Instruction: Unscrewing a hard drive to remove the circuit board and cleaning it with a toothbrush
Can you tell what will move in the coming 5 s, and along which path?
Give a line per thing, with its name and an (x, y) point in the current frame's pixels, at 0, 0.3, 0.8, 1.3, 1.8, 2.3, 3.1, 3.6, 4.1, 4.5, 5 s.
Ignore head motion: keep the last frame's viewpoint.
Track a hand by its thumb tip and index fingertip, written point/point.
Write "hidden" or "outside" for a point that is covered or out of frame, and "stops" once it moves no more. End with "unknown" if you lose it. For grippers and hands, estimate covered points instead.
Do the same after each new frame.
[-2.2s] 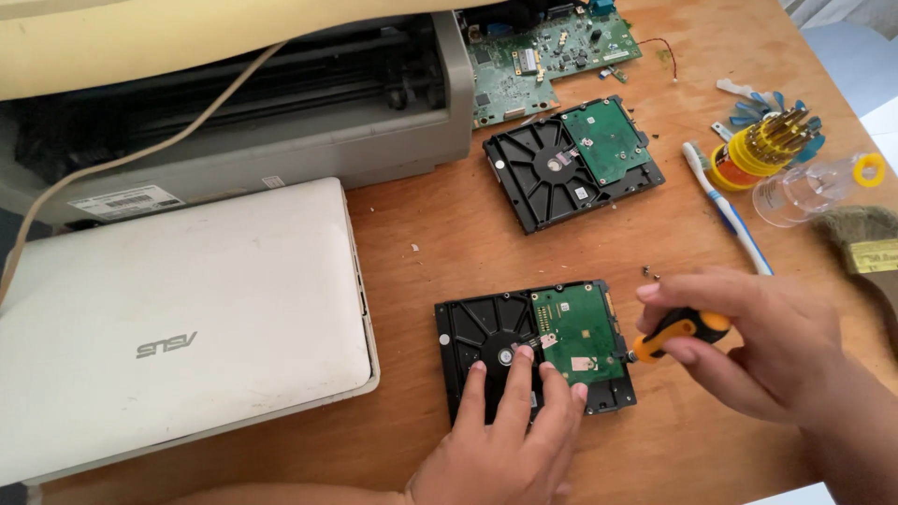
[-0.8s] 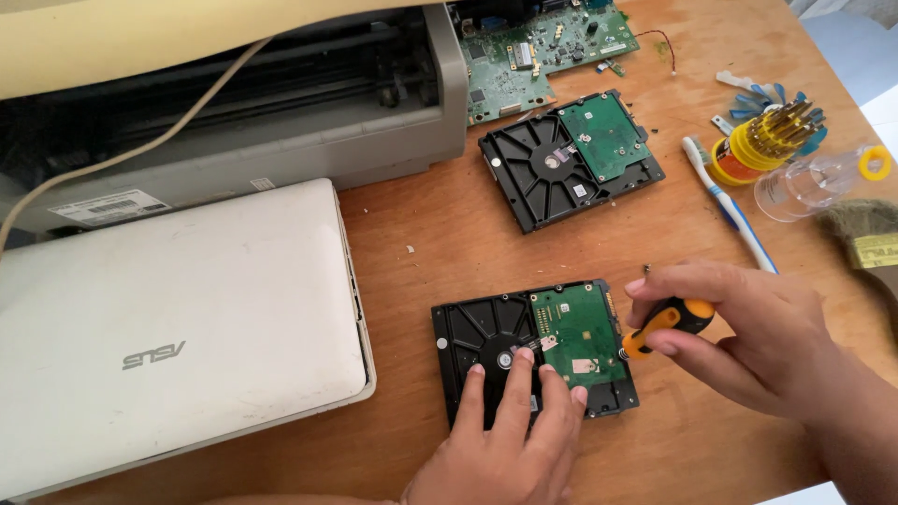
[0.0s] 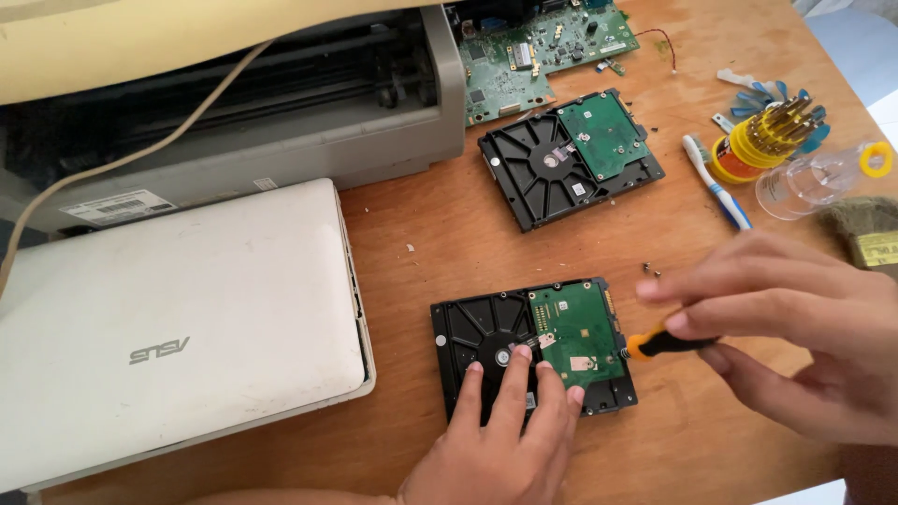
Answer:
black and orange screwdriver: (668, 341) (659, 314) (662, 320) (661, 315) (663, 323) (669, 330) (662, 298) (680, 277) (694, 261) (703, 251) (658, 325)
left hand: (576, 415)/(569, 386) (577, 413)/(570, 384) (579, 416)/(571, 384) (579, 413)/(570, 387) (575, 422)/(576, 388) (580, 418)/(572, 388) (580, 423)/(577, 387) (573, 423)/(581, 388) (576, 413)/(575, 386) (573, 428)/(581, 389) (554, 438)/(564, 404)
right hand: (706, 344)/(673, 322) (684, 341)/(687, 281) (680, 366)/(685, 307) (676, 328)/(708, 308) (678, 356)/(693, 305) (666, 357)/(714, 318) (672, 316)/(672, 264) (618, 367)/(630, 362) (611, 369)/(633, 365) (673, 262)/(674, 266) (671, 341)/(660, 261)

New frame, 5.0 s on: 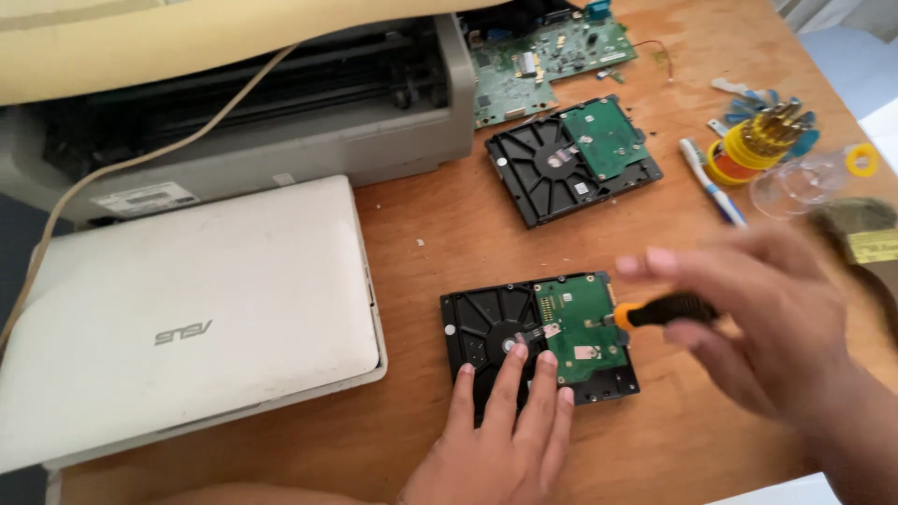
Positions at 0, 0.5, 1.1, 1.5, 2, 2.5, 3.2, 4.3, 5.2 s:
black and orange screwdriver: (657, 311) (616, 361) (613, 361) (603, 379) (619, 373) (598, 382) (612, 371) (604, 353) (606, 380)
right hand: (668, 326)/(658, 251) (635, 374)/(610, 329) (624, 375)/(604, 328) (622, 409)/(601, 359) (623, 403)/(618, 329) (643, 399)/(628, 377) (625, 410)/(648, 357) (632, 361)/(640, 340) (628, 436)/(648, 382)

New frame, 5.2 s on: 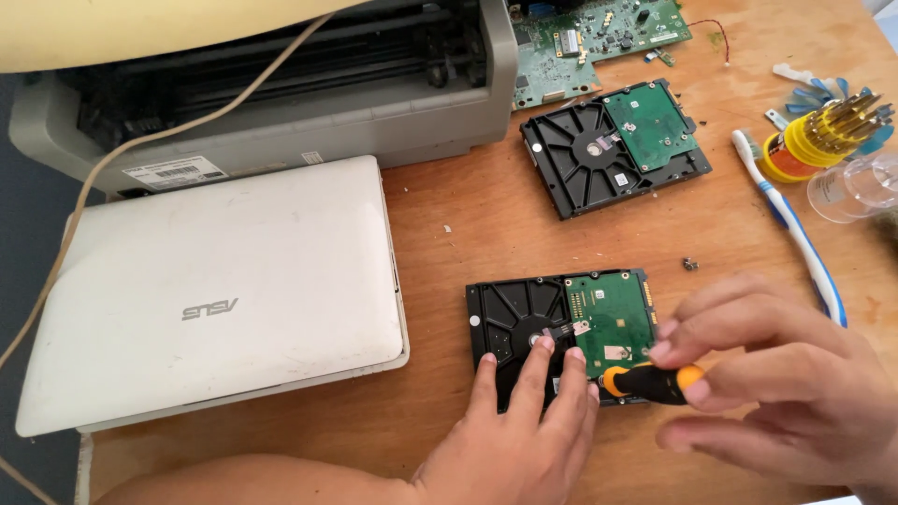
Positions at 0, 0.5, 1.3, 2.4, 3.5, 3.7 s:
black and orange screwdriver: (647, 383) (648, 360) hidden (710, 291) (827, 297) (852, 261)
green hard drive circuit board: (609, 320) (609, 320) (609, 320) (615, 317) (648, 330) (624, 383)
black hard drive: (564, 339) (564, 339) (564, 339) (566, 335) (546, 292) (546, 292)
left hand: (580, 427)/(591, 386) (582, 418)/(590, 384) (578, 407)/(582, 390) (571, 418)/(596, 373) (644, 435)/(589, 249) (636, 378)/(618, 281)
right hand: (667, 443)/(696, 389) (679, 384)/(669, 351) (600, 391)/(602, 387) (646, 324)/(653, 289) (701, 325)/(700, 262) (728, 261)/(696, 246)

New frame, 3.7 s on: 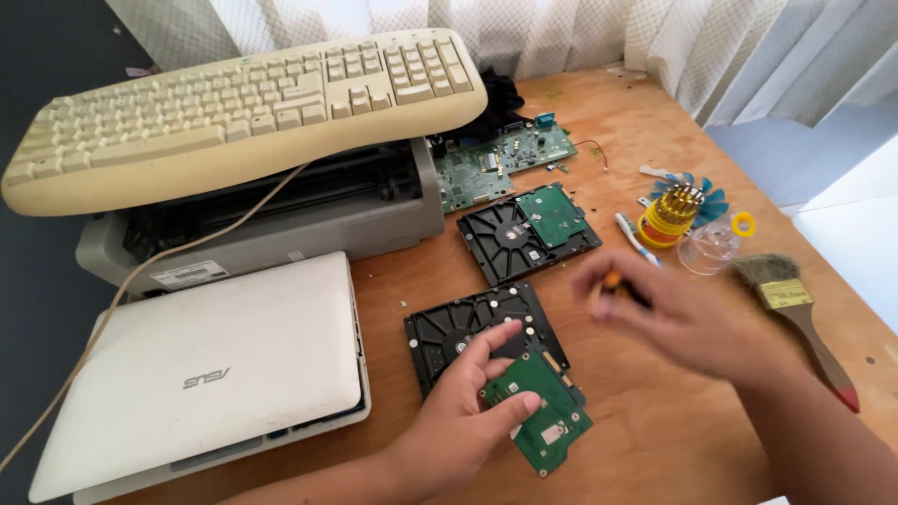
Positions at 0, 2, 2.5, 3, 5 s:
green hard drive circuit board: (537, 410) (501, 336) (501, 336) (505, 333) (535, 315)
blue and white toothbrush: (638, 241) (665, 285) (599, 255) (509, 313) (600, 252)
right hand: (590, 304)/(575, 297) (671, 295)/(674, 277) (629, 273)/(615, 253) (521, 369)/(514, 309) (570, 305)/(571, 301)

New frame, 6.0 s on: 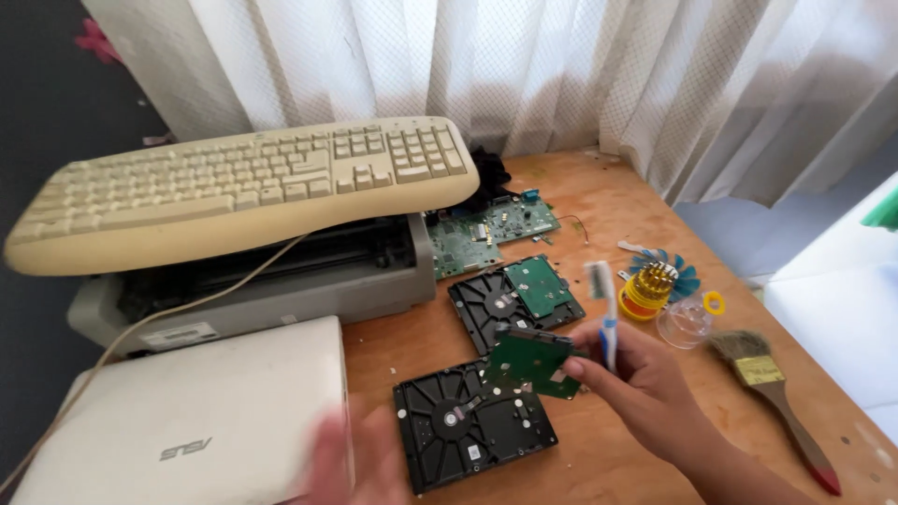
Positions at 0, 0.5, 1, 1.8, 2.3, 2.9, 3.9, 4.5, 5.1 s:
green hard drive circuit board: (532, 362) (483, 355) (484, 361) (483, 362) (470, 342) (479, 341) (476, 354) (486, 357) (468, 351)
blue and white toothbrush: (608, 320) (517, 361) (520, 362) (531, 355) (543, 346) (515, 371) (526, 364) (513, 380) (529, 352)
left hand: (419, 418)/(391, 361) (475, 369)/(473, 337) (468, 367)/(469, 333) (468, 368)/(474, 335) (457, 363)/(465, 325) (464, 368)/(479, 352) (431, 353)/(452, 347) (404, 354)/(458, 346) (434, 353)/(448, 345)
right hand: (569, 365)/(570, 352) (552, 384)/(526, 350) (555, 384)/(559, 388) (562, 385)/(549, 363) (575, 389)/(569, 371) (563, 396)/(550, 374) (559, 388)/(556, 387) (544, 387)/(542, 375) (552, 370)/(556, 367)

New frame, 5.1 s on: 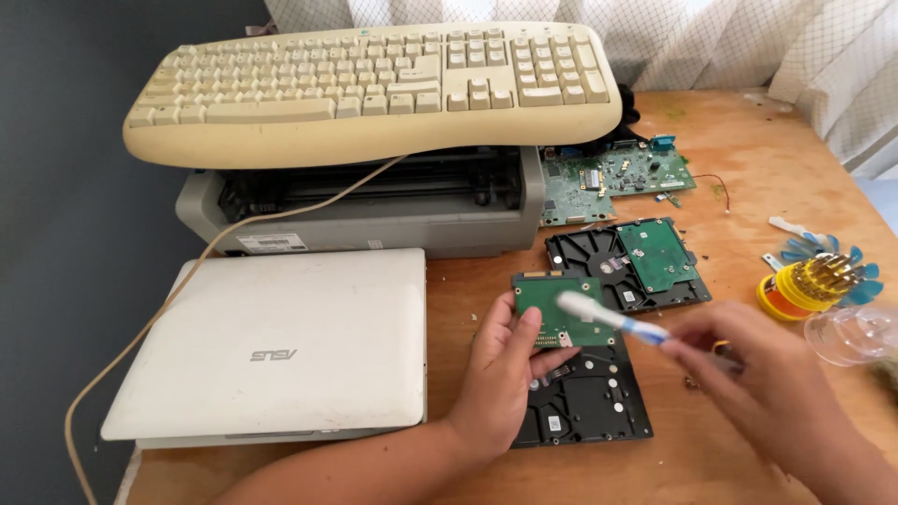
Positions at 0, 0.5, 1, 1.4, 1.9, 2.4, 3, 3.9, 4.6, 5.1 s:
green hard drive circuit board: (561, 311) (560, 310) (566, 313) (582, 325) (587, 329) (575, 320) (577, 317) (558, 308) (618, 360) (545, 312)
blue and white toothbrush: (638, 328) (646, 347) (642, 348) (638, 333) (628, 339) (651, 310) (648, 314) (663, 312) (717, 299) (637, 372)
left hand: (532, 310)/(547, 303) (529, 312)/(549, 298) (532, 313)/(554, 299) (518, 311)/(577, 302) (524, 316)/(577, 308) (554, 333)/(568, 301) (547, 322)/(566, 297) (523, 312)/(545, 295) (641, 431)/(587, 302) (528, 299)/(571, 303)
right hand: (666, 356)/(669, 352) (681, 360)/(679, 361) (679, 359)/(680, 359) (660, 360)/(667, 356) (657, 357)/(664, 358) (670, 339)/(676, 339) (670, 343)/(670, 338) (688, 344)/(683, 343) (665, 378)/(656, 351) (679, 387)/(638, 365)

